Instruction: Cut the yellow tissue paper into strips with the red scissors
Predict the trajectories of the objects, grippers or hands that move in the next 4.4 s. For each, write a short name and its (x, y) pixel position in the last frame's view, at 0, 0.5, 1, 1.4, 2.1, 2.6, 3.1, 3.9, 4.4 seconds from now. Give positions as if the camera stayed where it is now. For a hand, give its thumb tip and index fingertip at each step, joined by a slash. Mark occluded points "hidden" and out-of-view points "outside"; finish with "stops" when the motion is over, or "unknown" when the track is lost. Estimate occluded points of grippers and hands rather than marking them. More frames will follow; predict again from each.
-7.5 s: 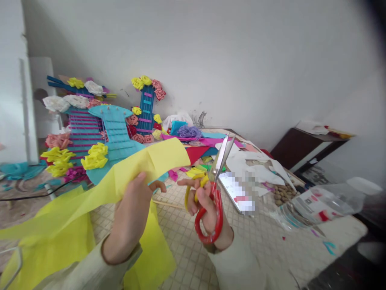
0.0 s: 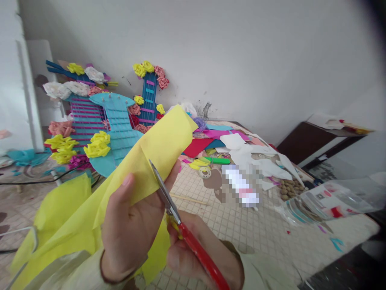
long yellow tissue paper piece: (128, 171) (127, 171) (126, 171) (126, 170) (130, 174) (134, 180) stops
left hand: (131, 164)/(144, 141) (133, 165)/(143, 140) (131, 164)/(145, 141) (131, 166)/(143, 142) (141, 168)/(163, 156) (153, 168)/(182, 170) (146, 171)/(175, 167) (138, 174)/(171, 168) (139, 178)/(169, 170)

